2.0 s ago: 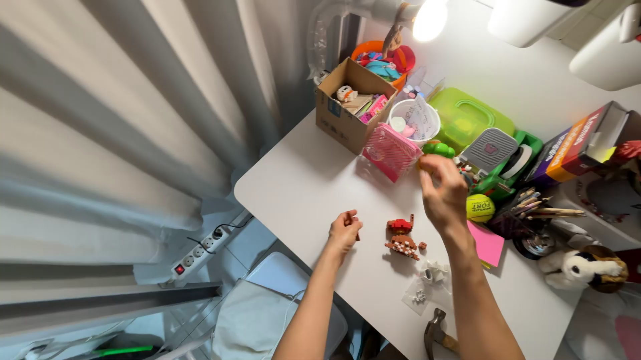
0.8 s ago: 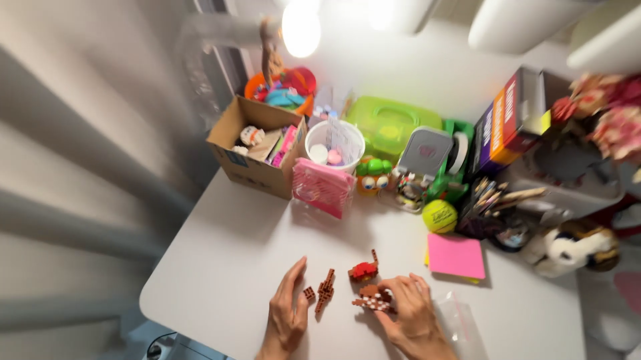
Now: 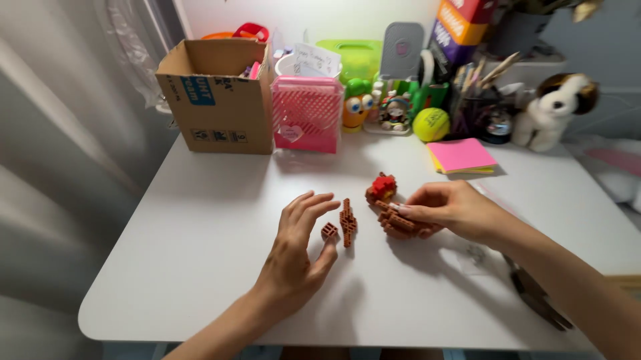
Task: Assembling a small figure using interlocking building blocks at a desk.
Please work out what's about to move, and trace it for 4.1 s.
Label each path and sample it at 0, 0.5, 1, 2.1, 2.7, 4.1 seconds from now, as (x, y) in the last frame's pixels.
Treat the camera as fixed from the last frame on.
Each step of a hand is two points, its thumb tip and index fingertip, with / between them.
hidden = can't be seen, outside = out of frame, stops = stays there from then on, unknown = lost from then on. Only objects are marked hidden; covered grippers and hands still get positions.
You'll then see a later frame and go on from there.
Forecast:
brown and white block head: (399, 221) (378, 223) (377, 224) (372, 191) (360, 176) (368, 175)
red, yellow and brown block body: (382, 190) (382, 190) (402, 185) (487, 189) stops
left hand: (332, 243)/(335, 206) (375, 241)/(376, 205) (371, 243)/(374, 201) (373, 205)/(360, 178) (365, 191)/(348, 168) (367, 179)/(363, 160)
right hand: (409, 209)/(407, 214) (416, 193)/(412, 186) (411, 204)/(400, 176) (412, 193)/(401, 179) (370, 236)/(373, 211) (401, 192)/(392, 182)

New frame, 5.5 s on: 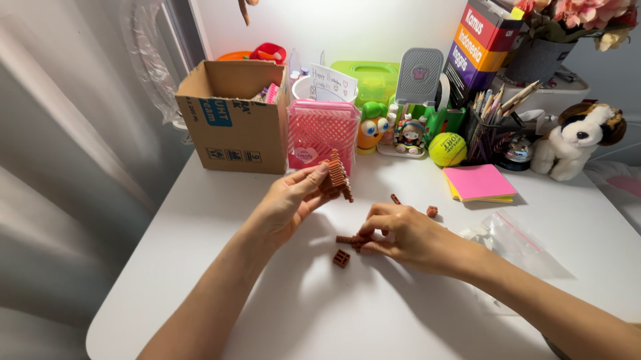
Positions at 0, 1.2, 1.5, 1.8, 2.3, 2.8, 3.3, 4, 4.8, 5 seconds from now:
brown and white block head: (335, 177) (381, 197) (383, 197) (379, 196) (379, 198) (371, 194) (354, 202) (349, 212) (353, 207) (357, 204)
red, yellow and brown block body: (436, 218) (436, 218) (436, 218) (436, 218) (436, 218) (436, 218) (427, 221) (413, 184) (376, 180) (371, 176)
long brown block strip: (359, 241) (387, 179) (390, 178) (388, 177) (388, 179) (376, 178) (360, 190) (350, 194) stops
left hand: (319, 167)/(333, 166) (373, 204)/(378, 183) (378, 204)/(380, 180) (378, 206)/(380, 176) (379, 205)/(382, 177) (370, 190)/(376, 175) (342, 181)/(361, 190) (359, 211)/(369, 199) (366, 218)/(369, 203) (370, 213)/(369, 196)
right hand: (365, 251)/(360, 241) (394, 182)/(383, 176) (398, 184)/(386, 177) (395, 187)/(386, 179) (393, 188)/(386, 181) (390, 197)/(382, 186) (433, 241)/(412, 205) (420, 183)/(408, 187) (376, 212)/(367, 175) (379, 201)/(363, 170)

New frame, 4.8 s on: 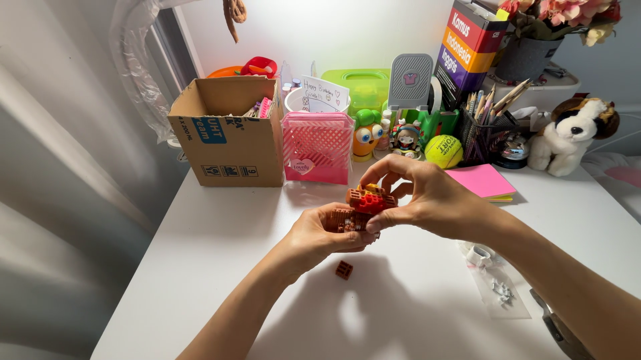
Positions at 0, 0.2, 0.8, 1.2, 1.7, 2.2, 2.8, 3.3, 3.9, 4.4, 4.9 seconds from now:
brown and white block head: (350, 222) (354, 219) (363, 219) (361, 217) (346, 206) (346, 203) (360, 217) (386, 208) (380, 212) (388, 205) (384, 207)
red, yellow and brown block body: (371, 200) (366, 196) (388, 174) (392, 177) (395, 189) (394, 232) (388, 237) (388, 237) (382, 232) stops
long brown block strip: (344, 211) (348, 210) (363, 207) (361, 205) (345, 196) (343, 189) (360, 201) (389, 196) (385, 203) (392, 192) (387, 197)
left hand: (363, 233)/(366, 217) (367, 228)/(365, 211) (366, 220)/(367, 215) (363, 214)/(366, 214) (347, 209)/(350, 201) (346, 199)/(347, 198) (346, 203)/(363, 212) (358, 237)/(354, 218) (382, 246)/(377, 211) (380, 238)/(371, 209) (379, 242)/(380, 221)
right hand: (372, 228)/(363, 190) (375, 217)/(358, 186) (406, 182)/(377, 146) (410, 173)/(399, 163) (401, 202)/(402, 187) (397, 251)/(394, 217) (367, 208)/(356, 203) (398, 205)/(388, 194) (393, 218)/(383, 198) (397, 205)/(390, 193) (390, 215)/(387, 201)

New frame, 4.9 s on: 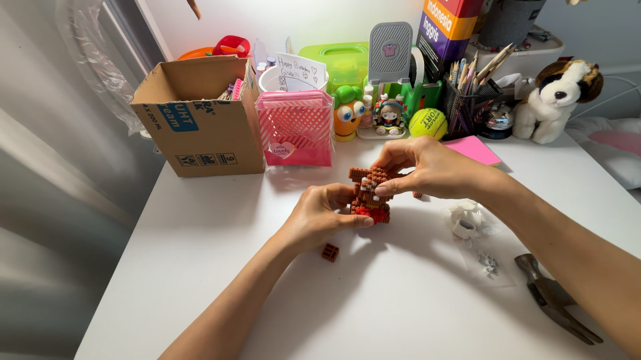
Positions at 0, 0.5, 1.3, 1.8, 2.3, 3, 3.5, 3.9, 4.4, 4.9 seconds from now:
brown and white block head: (373, 186) (367, 194) (366, 202) (364, 202) (361, 197) (359, 198) (357, 196) (359, 186) (352, 171) (345, 160)
red, yellow and brown block body: (371, 210) (370, 213) (360, 218) (360, 218) (360, 218) (356, 214) (354, 213) (356, 208) (353, 196) (353, 179)
long brown block strip: (376, 175) (373, 186) (370, 192) (367, 191) (362, 186) (358, 186) (358, 185) (358, 175) (353, 161) (343, 153)
left hand: (369, 222)/(369, 200) (366, 227)/(364, 186) (355, 189)/(355, 185) (352, 186)/(353, 185) (345, 175)/(352, 179) (348, 178)/(355, 180) (341, 176)/(355, 178) (338, 164)/(357, 173) (335, 183)/(344, 172) (345, 198)/(331, 149)
right hand: (380, 193)/(376, 180) (379, 199)/(375, 180) (387, 183)/(389, 200) (392, 188)/(382, 201) (369, 173)/(378, 199) (365, 181)/(368, 195) (363, 175)/(359, 192) (369, 163)/(363, 188) (369, 193)/(358, 136) (354, 207)/(350, 145)

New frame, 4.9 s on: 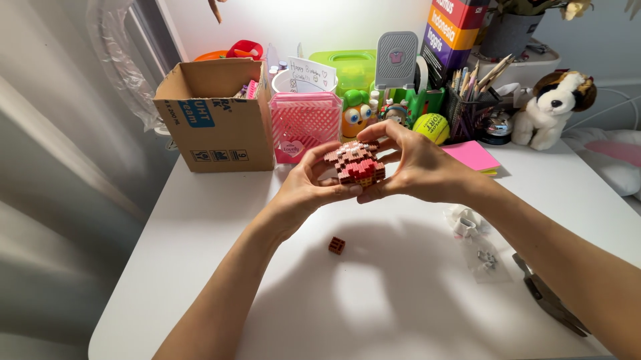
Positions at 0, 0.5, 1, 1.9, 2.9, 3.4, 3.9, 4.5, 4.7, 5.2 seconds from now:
brown and white block head: (354, 156) (335, 153) (332, 147) (352, 154) (373, 196) (354, 176) (350, 176) (357, 175) (358, 176) (331, 166)
red, yellow and brown block body: (362, 174) (344, 166) (348, 165) (361, 182) (374, 225) (367, 201) (371, 198) (377, 196) (378, 198) (350, 186)
long brown block strip: (352, 149) (333, 147) (328, 142) (349, 142) (373, 185) (351, 168) (345, 169) (353, 169) (353, 170) (326, 160)
small brown block cube: hidden (423, 198) (395, 219) hidden hidden (387, 218) (385, 209) (393, 207) (393, 208) (364, 195)
left hand: (354, 193)/(340, 146) (335, 177)/(325, 148) (331, 159)/(336, 145) (354, 176)/(358, 147) (367, 219)/(372, 193) (359, 189)/(368, 176) (360, 190)/(365, 178) (365, 186)/(378, 175) (365, 189)/(377, 179) (341, 175)/(348, 167)
right hand: (363, 201)/(358, 141) (416, 185)/(410, 168) (397, 229)/(394, 219) (366, 254)/(362, 239) (391, 243)/(384, 211) (394, 227)/(386, 213) (395, 218)/(391, 206) (402, 214)/(399, 202) (400, 217)/(400, 211) (392, 197)/(392, 187)

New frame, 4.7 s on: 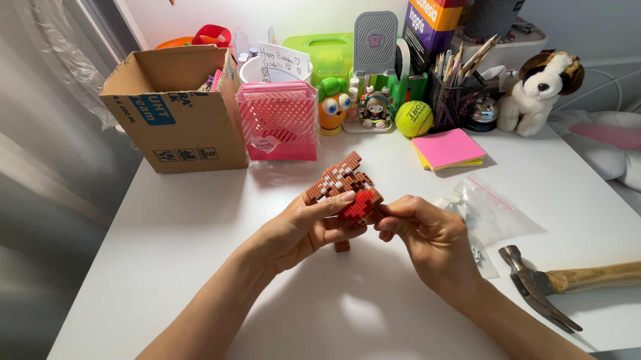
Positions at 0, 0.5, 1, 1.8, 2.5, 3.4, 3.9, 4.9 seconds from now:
brown and white block head: (339, 181) (311, 171) (354, 196) (385, 182) (393, 172) (403, 168) (409, 170) (414, 184)
red, yellow and brown block body: (360, 204) (331, 191) (359, 229) (377, 210) (382, 201) (389, 200) (393, 204) (401, 218)
long brown block strip: (334, 175) (306, 165) (353, 184) (387, 174) (395, 163) (406, 158) (412, 160) (417, 172)
small brown block cube: (342, 245) (342, 245) (342, 245) (350, 227) (364, 218) (378, 212) (376, 211) (354, 209)
small brown block cube: (377, 214) (346, 201) (358, 211) (377, 227) (382, 219) (389, 218) (390, 220) hidden
left hand: (346, 195)/(360, 184) (322, 180)/(329, 172) (364, 216)/(361, 198) (357, 233)/(346, 228) (369, 213)/(364, 212) (374, 218)/(374, 209) (375, 220)/(374, 207) (354, 213)/(347, 208)
right hand: (384, 223)/(384, 217) (377, 202)/(376, 191) (381, 222)/(370, 185) (395, 191)/(377, 183) (402, 183)/(388, 169) (410, 183)/(396, 164) (417, 190)/(402, 162) (422, 207)/(414, 172)

